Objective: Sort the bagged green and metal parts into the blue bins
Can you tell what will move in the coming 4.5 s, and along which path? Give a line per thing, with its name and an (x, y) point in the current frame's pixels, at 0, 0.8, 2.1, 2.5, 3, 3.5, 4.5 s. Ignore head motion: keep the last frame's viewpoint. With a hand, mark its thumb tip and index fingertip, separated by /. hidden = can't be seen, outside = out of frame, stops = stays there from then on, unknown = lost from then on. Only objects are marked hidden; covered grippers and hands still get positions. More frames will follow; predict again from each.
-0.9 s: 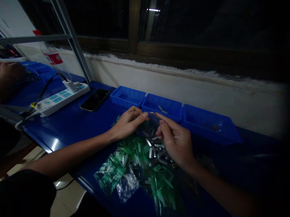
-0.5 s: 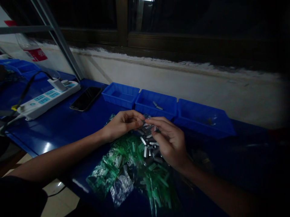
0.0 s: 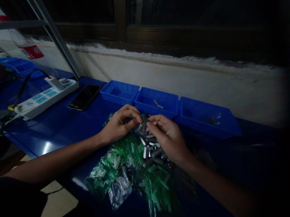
small clear parts bag: (143, 127) (149, 120) (198, 108) (211, 119) (211, 119) hidden hidden
small clear parts bag: hidden hidden hidden (204, 158) (205, 155) (188, 147) (158, 142)
left hand: (140, 120)/(141, 123) (145, 121)/(143, 119) (144, 130)/(149, 125) (143, 136)/(147, 134) (148, 138)/(152, 138) (191, 134)/(191, 148) (153, 120)/(156, 129)
right hand: (147, 123)/(147, 122) (159, 118)/(154, 125) (206, 114)/(203, 115) (198, 154)/(198, 139) (212, 145)/(203, 137) (200, 153)/(184, 150) (170, 135)/(162, 130)

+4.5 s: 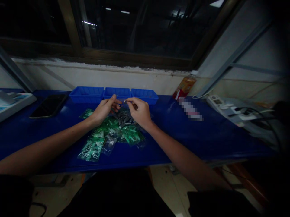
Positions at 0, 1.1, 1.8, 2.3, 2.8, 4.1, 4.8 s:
small clear parts bag: (124, 106) (119, 108) (123, 102) (117, 106) (121, 104) (116, 105) (116, 106)
left hand: (117, 95)/(122, 104) (115, 97)/(119, 106) (118, 107)/(121, 106) (116, 100)/(115, 101) (120, 104)/(121, 107) (115, 101)/(115, 99) (115, 98)/(117, 106)
right hand: (128, 102)/(125, 102) (124, 106)/(120, 105) (125, 102)/(123, 106) (123, 108)/(117, 103) (125, 103)/(123, 106) (122, 107)/(117, 104) (122, 106)/(117, 104)

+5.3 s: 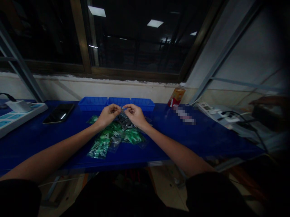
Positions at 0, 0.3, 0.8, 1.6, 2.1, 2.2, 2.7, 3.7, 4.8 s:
small clear parts bag: (122, 112) (146, 94) hidden hidden hidden hidden hidden hidden hidden
left hand: (122, 110)/(121, 110) (120, 115)/(120, 114) (123, 123)/(124, 121) (118, 105)/(124, 114) (119, 109)/(119, 110) (120, 111)/(120, 111) (119, 108)/(119, 107) (121, 109)/(121, 111) (119, 113)/(120, 113)
right hand: (126, 111)/(124, 106) (146, 97)/(144, 93) (131, 113)/(128, 109) (126, 109)/(124, 109) (123, 109)/(123, 114) (122, 109)/(123, 116) (125, 113)/(122, 115) (127, 109)/(124, 110) (122, 111)/(123, 115)

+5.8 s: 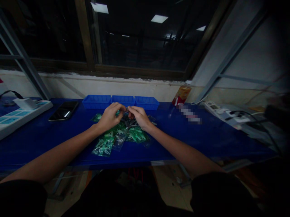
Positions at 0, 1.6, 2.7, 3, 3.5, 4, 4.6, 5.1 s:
small clear parts bag: (126, 112) (176, 78) hidden hidden hidden hidden hidden hidden
left hand: (122, 112)/(125, 112) (122, 119)/(121, 117) (125, 113)/(125, 109) (122, 101)/(126, 112) (122, 105)/(123, 104) (125, 110)/(126, 111) (123, 108)/(124, 108) (128, 113)/(129, 114)
right hand: (129, 107)/(129, 115) (181, 84)/(180, 77) (130, 110)/(129, 110) (131, 108)/(129, 108) (131, 106)/(127, 112) (132, 107)/(133, 107) (126, 114)/(126, 114) (130, 108)/(127, 112)

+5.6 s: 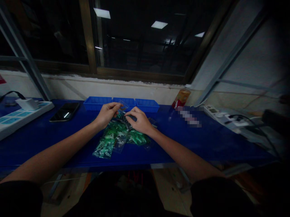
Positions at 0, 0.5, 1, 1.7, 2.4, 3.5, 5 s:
small clear parts bag: (122, 112) (128, 111) (125, 109) (125, 113) stops
left hand: (122, 105)/(124, 107) (125, 115)/(128, 112) (124, 108)/(125, 109) (124, 105)/(127, 113) (125, 113)/(128, 112) (125, 111)/(126, 112) (126, 108)/(128, 115)
right hand: (127, 116)/(125, 116) (131, 110)/(129, 110) (128, 114)/(125, 113) (131, 112)/(126, 111) (133, 106)/(129, 114) (129, 109)/(125, 115) (130, 112)/(126, 112)

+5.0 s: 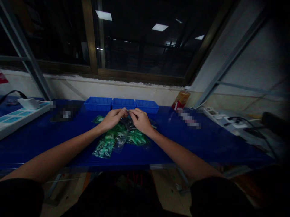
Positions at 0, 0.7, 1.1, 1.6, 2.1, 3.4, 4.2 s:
left hand: (126, 109)/(128, 116) (128, 112)/(128, 111) (129, 115)/(130, 113) (125, 111)/(125, 111) (125, 116)/(126, 114) (121, 118)/(125, 119) (125, 122)/(128, 117)
right hand: (130, 113)/(126, 113) (135, 105)/(131, 111) (132, 106)/(131, 109) (134, 113)/(129, 111) (133, 111)/(132, 113) (134, 120)/(131, 116) (133, 119)/(129, 117)

